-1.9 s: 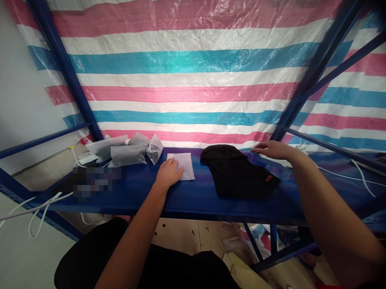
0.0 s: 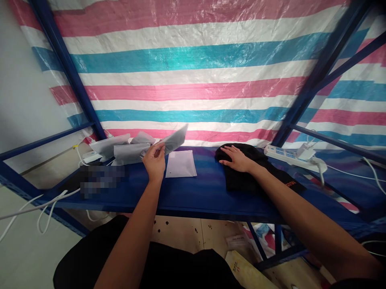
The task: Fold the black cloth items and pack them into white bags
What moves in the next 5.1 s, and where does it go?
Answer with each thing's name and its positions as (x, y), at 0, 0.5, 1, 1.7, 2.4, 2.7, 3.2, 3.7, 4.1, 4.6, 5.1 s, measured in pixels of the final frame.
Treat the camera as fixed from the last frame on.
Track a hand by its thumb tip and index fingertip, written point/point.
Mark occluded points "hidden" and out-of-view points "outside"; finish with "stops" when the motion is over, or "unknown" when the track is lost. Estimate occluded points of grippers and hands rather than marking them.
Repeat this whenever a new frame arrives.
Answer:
translucent white bag: (171, 142) (189, 155) (194, 156) (195, 157) (196, 158) (197, 159) (196, 160) (197, 160) (198, 158) stops
left hand: (162, 147)/(164, 144) (182, 159)/(184, 160) (185, 160)/(187, 158) (188, 161)/(190, 158) (192, 160)/(192, 161) (197, 164)/(198, 164) (190, 161)/(191, 161) (199, 165)/(200, 163) (183, 158)/(184, 157) (185, 158)/(187, 158) (192, 163)/(195, 160)
right hand: (219, 161)/(219, 149) (206, 164)/(200, 150) (211, 155)/(211, 153) (208, 158)/(207, 157) (206, 161)/(206, 159) (202, 164)/(201, 164) (205, 161)/(203, 162) (202, 165)/(199, 165) (212, 156)/(210, 156) (209, 158)/(204, 158) (209, 161)/(204, 154)

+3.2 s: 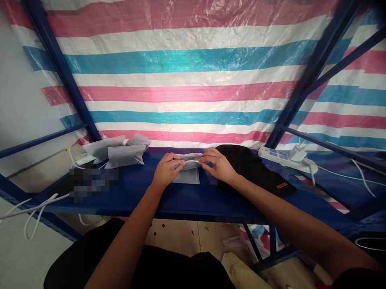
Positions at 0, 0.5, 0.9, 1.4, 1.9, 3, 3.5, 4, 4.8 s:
translucent white bag: (191, 161) (192, 162) (193, 160) (192, 160) (193, 158) (194, 152) (188, 152) (189, 165) (181, 172)
black cloth with orange logo: hidden hidden hidden hidden (200, 159) (198, 152) (219, 149) (210, 154) (192, 163)
left hand: (185, 163)/(186, 163) (193, 167)/(195, 164) (178, 159)/(179, 158) (179, 160)/(182, 159) (187, 164)/(190, 161) (180, 157)/(180, 163) (176, 156)/(175, 152) (185, 165)/(183, 151) (169, 150)/(171, 152)
right hand: (199, 163)/(197, 163) (196, 166)/(193, 167) (207, 158)/(204, 158) (204, 159)/(199, 160) (204, 162)/(199, 155) (207, 157)/(210, 154) (226, 146)/(231, 146) unknown

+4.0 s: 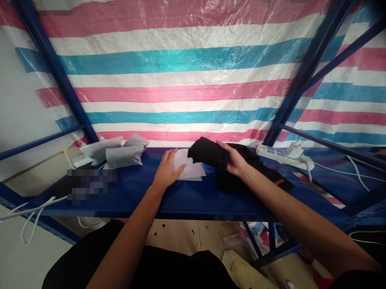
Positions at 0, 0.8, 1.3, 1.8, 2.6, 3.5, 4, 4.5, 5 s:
translucent white bag: (188, 165) (180, 172) (180, 172) (180, 172) (180, 172) (186, 164) (186, 171) stops
black cloth with orange logo: (208, 153) (191, 162) (190, 160) (185, 168) (245, 166) (250, 167) stops
left hand: (183, 164)/(181, 151) (168, 150)/(170, 152) (156, 148)/(159, 151) (148, 149)/(152, 149) (281, 216)/(247, 190) (185, 166)/(182, 159) (185, 166)/(183, 160) (185, 167)/(184, 160) (183, 169)/(186, 162)

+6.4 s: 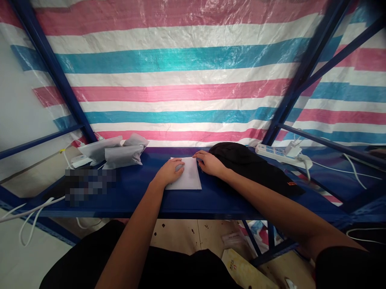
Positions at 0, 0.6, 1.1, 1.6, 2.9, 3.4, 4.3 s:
translucent white bag: (185, 173) (184, 174) (184, 174) (184, 174) (189, 189) (183, 173) (182, 177)
translucent white bag with label: (123, 157) (123, 157) (126, 155) (161, 151) (153, 155) (144, 150) (172, 152)
left hand: (183, 168)/(185, 165) (152, 159)/(145, 152) (141, 151)/(137, 151) (153, 145)/(152, 145) (139, 148)/(137, 152) (137, 149)/(129, 147) (157, 147)/(155, 144)
right hand: (199, 161)/(191, 158) (198, 161)/(192, 158) (197, 161)/(193, 156) (193, 160)/(192, 147) (200, 175)/(203, 171) (188, 156)/(191, 155) (187, 152)/(183, 146)

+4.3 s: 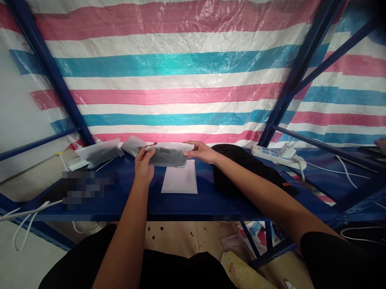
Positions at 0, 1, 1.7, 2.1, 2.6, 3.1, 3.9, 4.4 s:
translucent white bag with label: (169, 154) (173, 154) (174, 154) (173, 153) (174, 153) (177, 149) (183, 157) (174, 154)
black cloth: hidden hidden hidden (172, 156) (177, 155) (177, 148) (188, 154) (215, 145)
left hand: (155, 149)/(153, 146) (172, 159)/(174, 160) (168, 157)/(168, 156) (165, 158)/(167, 156) (171, 155)/(175, 150) (166, 149)/(166, 144) (172, 150)/(171, 157) (161, 148)/(160, 155)
right hand: (185, 154)/(181, 148) (174, 162)/(170, 161) (190, 151)/(188, 151) (192, 152)/(187, 151) (179, 158)/(176, 154) (178, 155)/(179, 147) (191, 153)/(189, 152) (214, 143)/(208, 143)

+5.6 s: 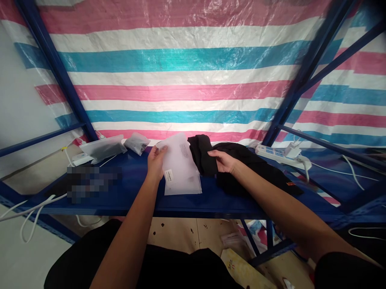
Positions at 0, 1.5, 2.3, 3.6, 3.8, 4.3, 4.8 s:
translucent white bag with label: (178, 159) (187, 181) stops
black cloth: (203, 154) (199, 156) (179, 143) (201, 151) (220, 157) (239, 167) (239, 167)
left hand: (169, 146)/(165, 145) (184, 157)/(180, 145) (173, 149)/(168, 143) (213, 173)/(213, 180) (242, 190)/(237, 194) (295, 237)/(294, 257) (199, 151)/(200, 160)
right hand: (205, 156)/(202, 157) (202, 144)/(193, 159) (203, 141)/(196, 143) (216, 135)/(207, 141) (226, 145)/(219, 148) (227, 138)/(233, 137) (214, 154)/(212, 148)

